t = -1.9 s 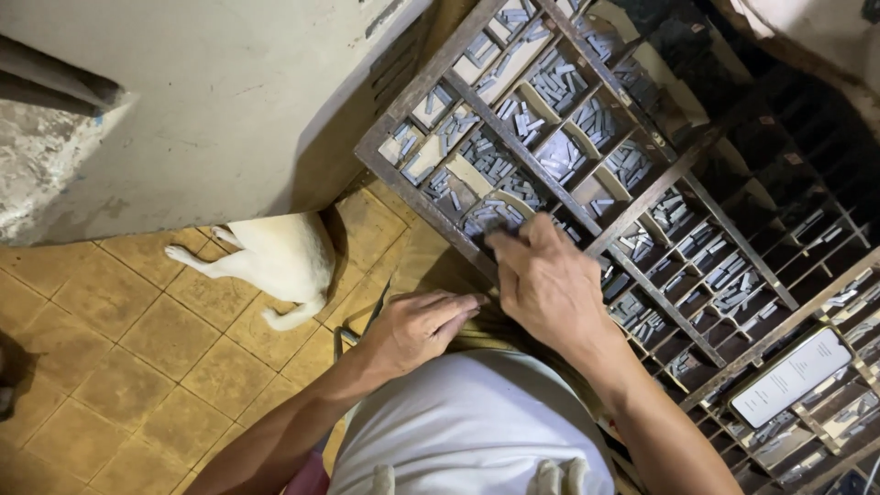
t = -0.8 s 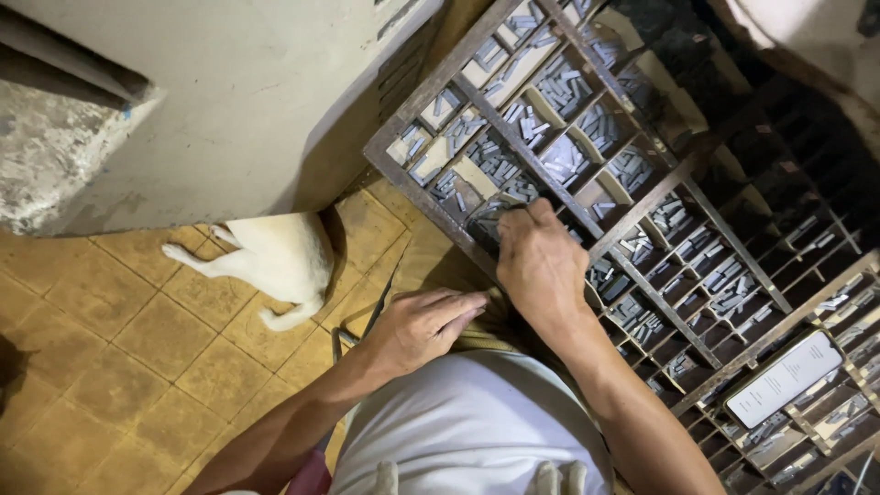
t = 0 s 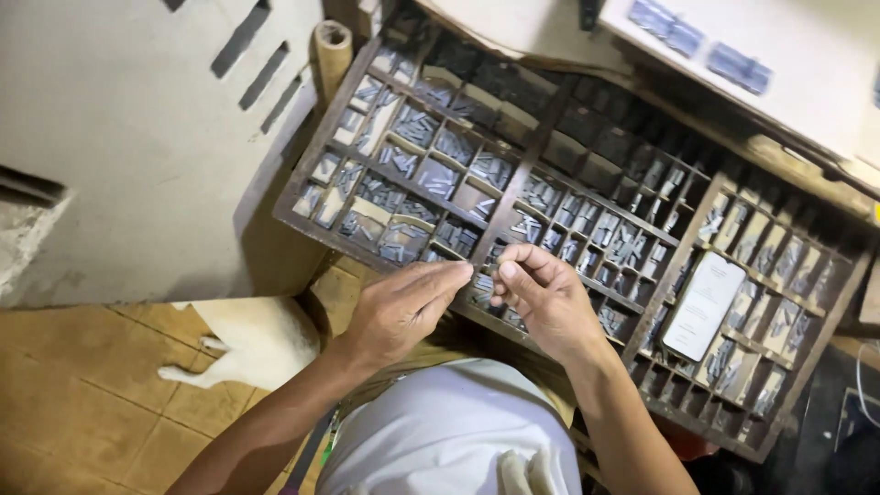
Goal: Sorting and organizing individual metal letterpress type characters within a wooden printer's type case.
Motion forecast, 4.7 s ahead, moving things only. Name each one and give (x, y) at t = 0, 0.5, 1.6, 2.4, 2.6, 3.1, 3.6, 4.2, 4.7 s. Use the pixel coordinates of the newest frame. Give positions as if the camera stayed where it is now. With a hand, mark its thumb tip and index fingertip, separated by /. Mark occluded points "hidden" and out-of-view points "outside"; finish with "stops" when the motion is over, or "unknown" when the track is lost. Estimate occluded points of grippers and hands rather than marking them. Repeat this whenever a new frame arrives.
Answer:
small stack of metal type pieces: hidden (513, 286) (531, 301) (538, 304) (541, 305) (540, 315) (524, 313) (408, 296) (394, 296)
left hand: (459, 278)/(474, 274) (498, 295)/(515, 285) (529, 287)/(528, 273) (537, 300)/(534, 282) (540, 316)/(534, 280) (540, 327)/(535, 279) (529, 335)/(528, 289) (411, 303)/(414, 287) (397, 305)/(402, 290)
right hand: (504, 264)/(499, 259) (528, 285)/(541, 258) (519, 318)/(530, 296) (527, 315)/(551, 289) (527, 317)/(553, 292) (533, 322)/(559, 300) (523, 338)/(530, 315) (398, 309)/(395, 292) (390, 311)/(382, 294)

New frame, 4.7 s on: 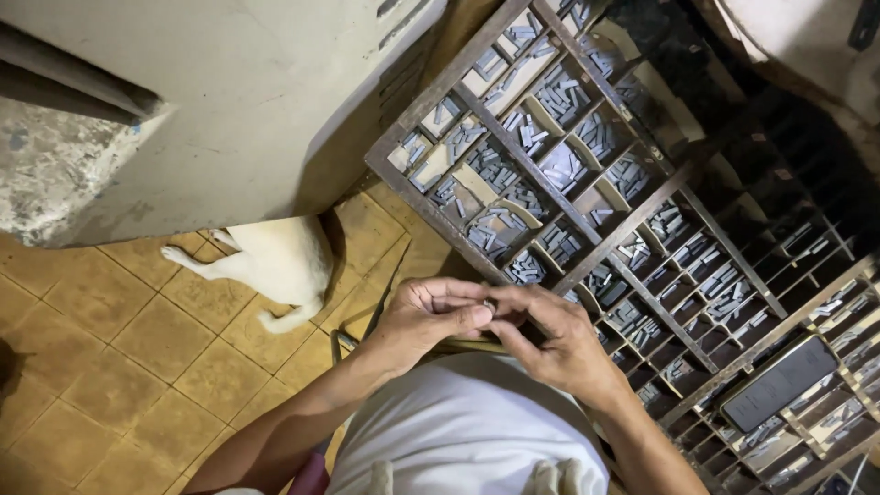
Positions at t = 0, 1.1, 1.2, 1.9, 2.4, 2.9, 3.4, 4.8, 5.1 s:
small stack of metal type pieces: (490, 305) (487, 310) (486, 311) (486, 308) (475, 294) (533, 292) (664, 353) (650, 372) (647, 372)
small gray metal type piece: hidden hidden hidden hidden hidden (576, 276) (651, 341) hidden hidden
left hand: (490, 315)/(490, 292) (486, 320)/(488, 296) (485, 321)/(487, 297) (485, 320)/(487, 295) (481, 309)/(481, 281) (532, 296)/(543, 283) (653, 353)/(682, 340) (654, 376)/(687, 357) (649, 374)/(684, 362)
right hand: (487, 327)/(483, 304) (532, 255)/(525, 243) (531, 262)/(524, 253) (534, 262)/(538, 266) (541, 260)/(537, 261) (586, 273)/(587, 260) (663, 346)/(663, 331) (653, 370)/(628, 349) (649, 372)/(625, 350)

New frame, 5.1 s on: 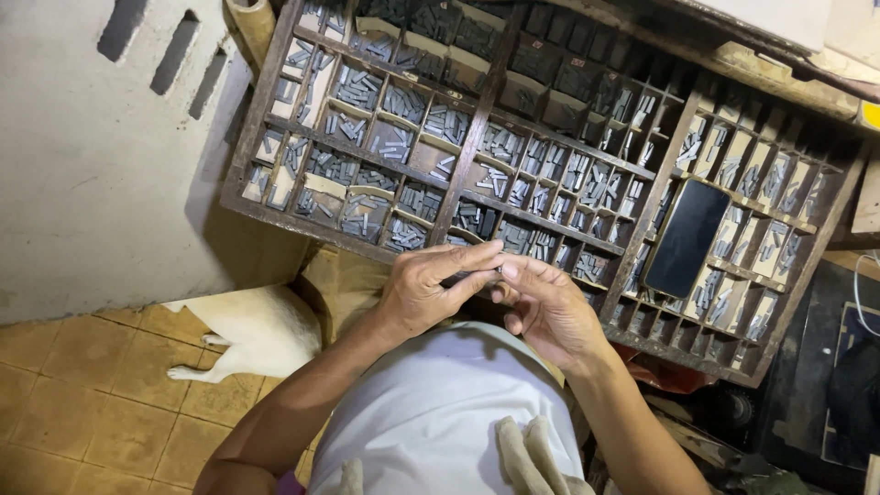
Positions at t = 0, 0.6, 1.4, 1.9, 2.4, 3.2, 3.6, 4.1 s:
small stack of metal type pieces: (496, 268) (545, 249) (612, 217) (614, 218) (610, 219) (609, 221) (594, 225) (394, 225)
left hand: (492, 268)/(500, 242) (541, 256)/(558, 236) (609, 226)/(623, 203) (604, 227)/(624, 198) (601, 227)/(619, 200) (600, 227)/(617, 206) (585, 232)/(600, 213) (394, 233)/(391, 212)
right hand: (505, 269)/(487, 261) (599, 264)/(605, 250) (656, 233)/(741, 228) (653, 232)/(730, 227) (676, 257)/(728, 251) (682, 260)/(717, 252) (677, 262)/(707, 255) (681, 269)/(701, 261)

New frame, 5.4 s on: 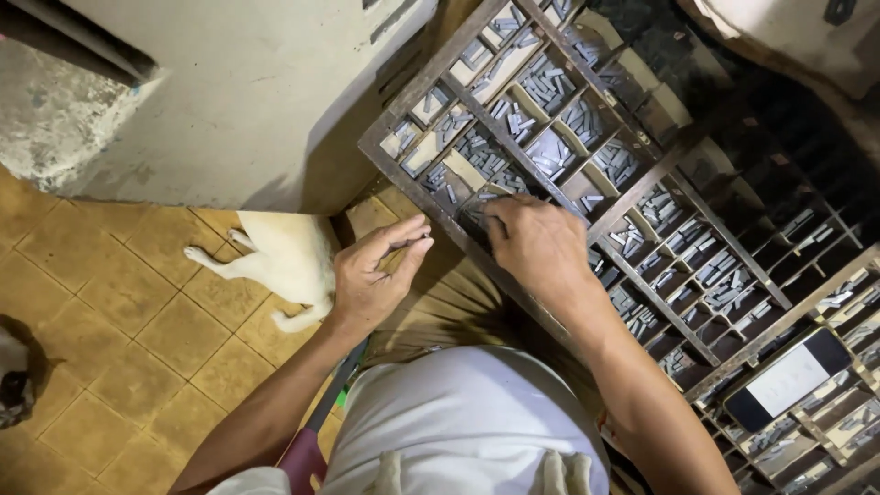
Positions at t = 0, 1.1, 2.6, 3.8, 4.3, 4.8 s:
small stack of metal type pieces: (425, 235) (417, 233) (420, 233) (532, 266) (565, 306) (601, 334)
left hand: (430, 239)/(425, 216) (421, 237)/(419, 219) (423, 237)/(421, 220) (516, 274)/(537, 274) (546, 311)/(579, 299) (568, 330)/(608, 328)
right hand: (480, 229)/(486, 220) (508, 234)/(502, 226) (508, 265)/(509, 244) (548, 277)/(541, 265) (589, 320)/(608, 277) (612, 343)/(643, 283)

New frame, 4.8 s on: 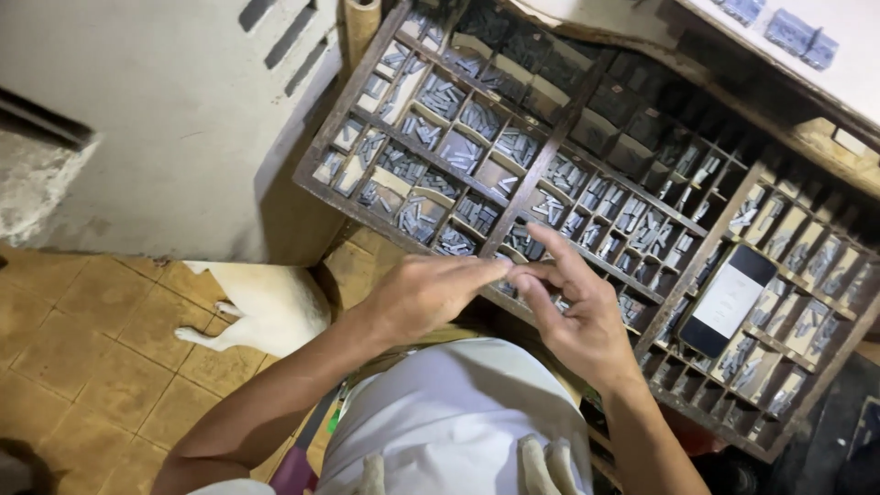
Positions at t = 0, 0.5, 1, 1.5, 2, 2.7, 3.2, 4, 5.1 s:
small stack of metal type pieces: (507, 274) (541, 279) (561, 292) (563, 291) (564, 292) (648, 282) (783, 305) (687, 296) (788, 143)
left hand: (483, 279)/(509, 265) (540, 264)/(539, 249) (559, 287)/(558, 261) (561, 301)/(562, 266) (560, 307)/(561, 270) (642, 295)/(651, 253) (782, 315)/(792, 269) (662, 291)/(707, 282) (516, 245)/(533, 222)
right hand: (520, 280)/(527, 221) (533, 291)/(540, 276) (548, 294)/(563, 290) (552, 300)/(567, 300) (557, 302)/(570, 288) (638, 293)/(656, 280) (768, 303)/(787, 302) (670, 306)/(670, 286) (778, 170)/(772, 175)

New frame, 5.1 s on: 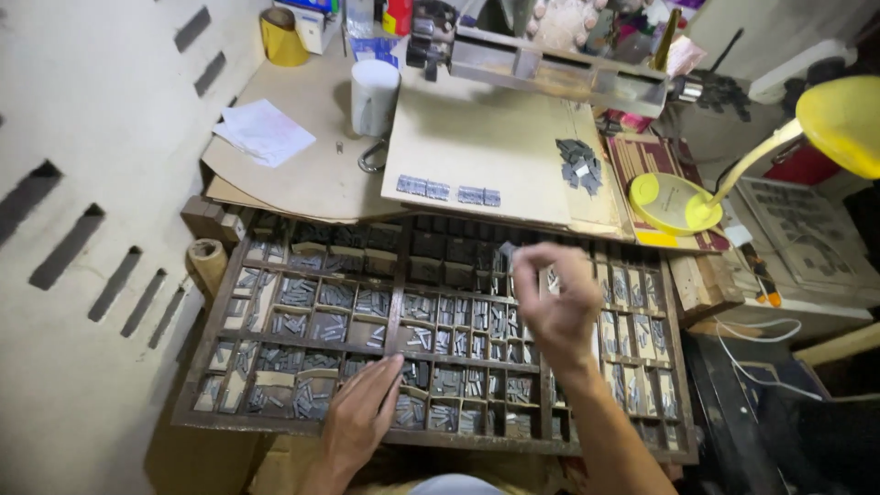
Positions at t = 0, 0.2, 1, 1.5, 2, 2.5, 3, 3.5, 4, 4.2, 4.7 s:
small stack of metal type pieces: (509, 253) (465, 386) hidden hidden hidden hidden hidden hidden hidden (480, 369) (500, 372)
thin silver metal type piece: hidden hidden hidden hidden hidden hidden hidden hidden (511, 351) (520, 364) (526, 371)
left hand: (401, 387)/(401, 363) (449, 398)/(458, 378) (447, 404)/(456, 390) (446, 392)/(455, 380) (448, 392)/(456, 380) (447, 389)/(454, 380) (442, 405)/(455, 388) (447, 406)/(445, 387) (461, 382)/(462, 373) (481, 378)/(481, 364) (503, 380)/(501, 357)
right hand: (514, 269)/(513, 273) (469, 388)/(468, 390) (626, 375)/(622, 364) (598, 358)/(599, 348) (589, 363)/(594, 324) (588, 366)/(595, 321) (559, 339)/(554, 336) (507, 296)/(502, 298) (523, 352)/(514, 346) (530, 362)/(521, 356) (535, 369)/(523, 372)

